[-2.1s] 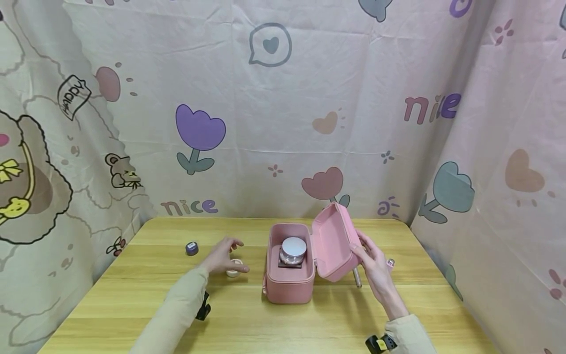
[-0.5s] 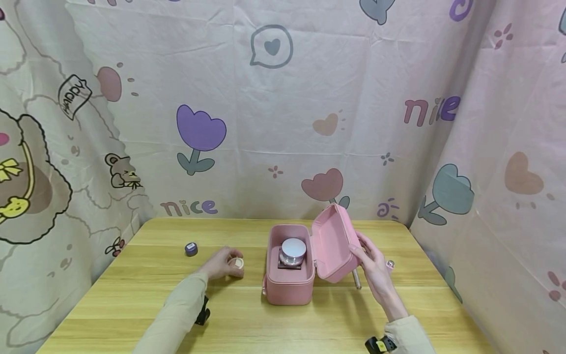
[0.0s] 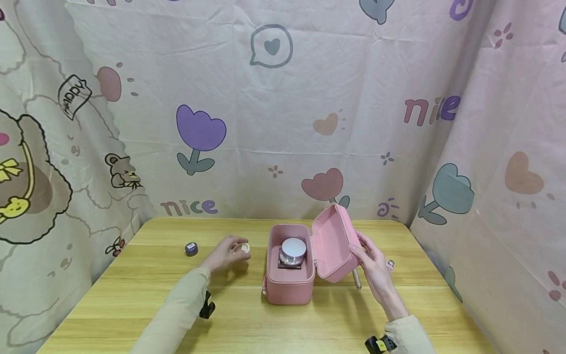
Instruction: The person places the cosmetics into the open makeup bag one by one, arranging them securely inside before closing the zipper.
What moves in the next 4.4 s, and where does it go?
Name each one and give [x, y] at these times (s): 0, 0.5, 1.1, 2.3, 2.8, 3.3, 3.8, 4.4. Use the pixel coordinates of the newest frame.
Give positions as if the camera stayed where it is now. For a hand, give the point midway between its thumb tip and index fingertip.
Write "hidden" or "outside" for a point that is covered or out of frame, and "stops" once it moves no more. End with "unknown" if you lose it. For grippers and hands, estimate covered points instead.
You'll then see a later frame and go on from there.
small round beige cosmetic jar: [243, 250] [250, 237] [266, 234] [299, 258] [303, 266] [301, 276] stops
left hand: [241, 251] [248, 238] [265, 236] [297, 261] [300, 267] [300, 264] [292, 250] [256, 235]

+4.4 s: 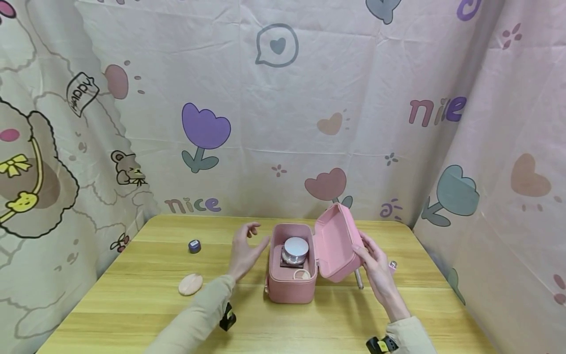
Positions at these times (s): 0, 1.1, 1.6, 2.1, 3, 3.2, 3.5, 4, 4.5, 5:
small dark purple jar: [195, 246] [195, 246] [195, 244] [195, 245] [202, 239] [206, 237] [212, 233] [229, 225] [248, 223] [270, 228]
left hand: [259, 233] [181, 238] [184, 242] [187, 244] [196, 239] [200, 236] [207, 232] [225, 224] [245, 223] [268, 228]

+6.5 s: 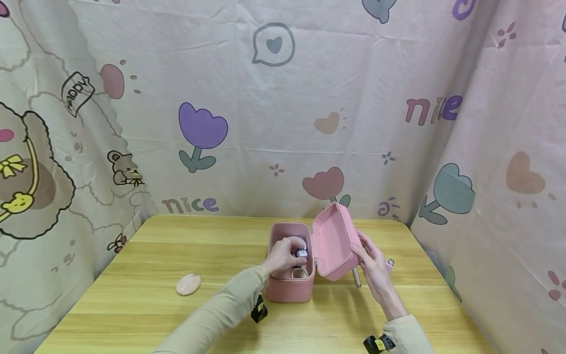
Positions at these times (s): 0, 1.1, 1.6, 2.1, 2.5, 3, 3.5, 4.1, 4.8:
small dark purple jar: [302, 255] [304, 270] stops
left hand: [300, 260] [302, 263] [297, 253] [284, 246] [261, 240] [237, 239] [210, 244] [192, 269] [184, 289]

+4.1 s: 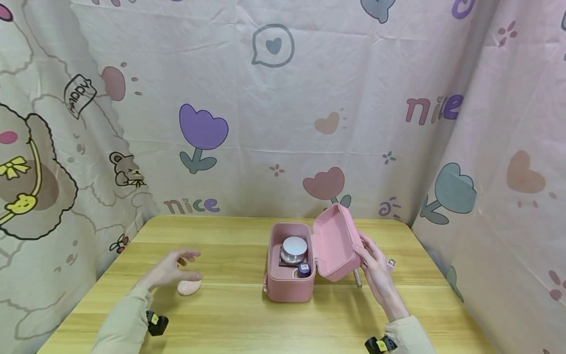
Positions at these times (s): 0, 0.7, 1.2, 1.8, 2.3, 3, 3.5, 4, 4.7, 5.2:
peach powder puff: [189, 285] [190, 283] [190, 283] [197, 277] [217, 265] [251, 244] [272, 236] [289, 235] [296, 244] [282, 245]
left hand: [193, 270] [185, 289] [185, 288] [191, 282] [212, 270] [248, 247] [271, 240] [286, 239] [283, 232] [278, 228]

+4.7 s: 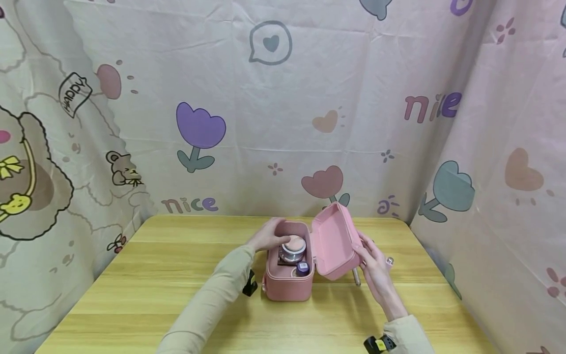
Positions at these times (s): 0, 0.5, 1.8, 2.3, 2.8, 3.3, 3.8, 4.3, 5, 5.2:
peach powder puff: [294, 243] [261, 256] stops
left hand: [282, 231] [276, 227] [267, 227] [263, 229] [257, 232] [252, 235] [248, 240] [247, 246] [244, 252] [244, 253]

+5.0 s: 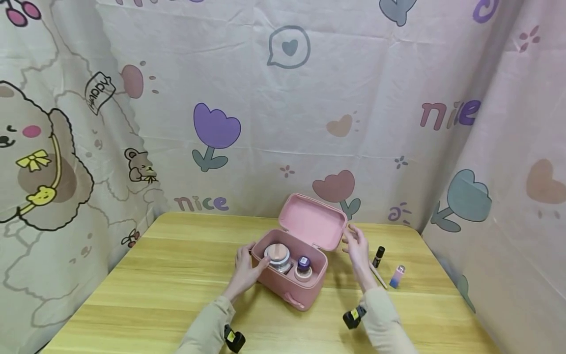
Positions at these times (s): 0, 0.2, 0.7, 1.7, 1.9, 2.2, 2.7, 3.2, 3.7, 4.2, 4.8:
right hand: [343, 228] [333, 249] [316, 264] [319, 259] [321, 257] [322, 254] [322, 253] [321, 251] [326, 251] [323, 262] [324, 258]

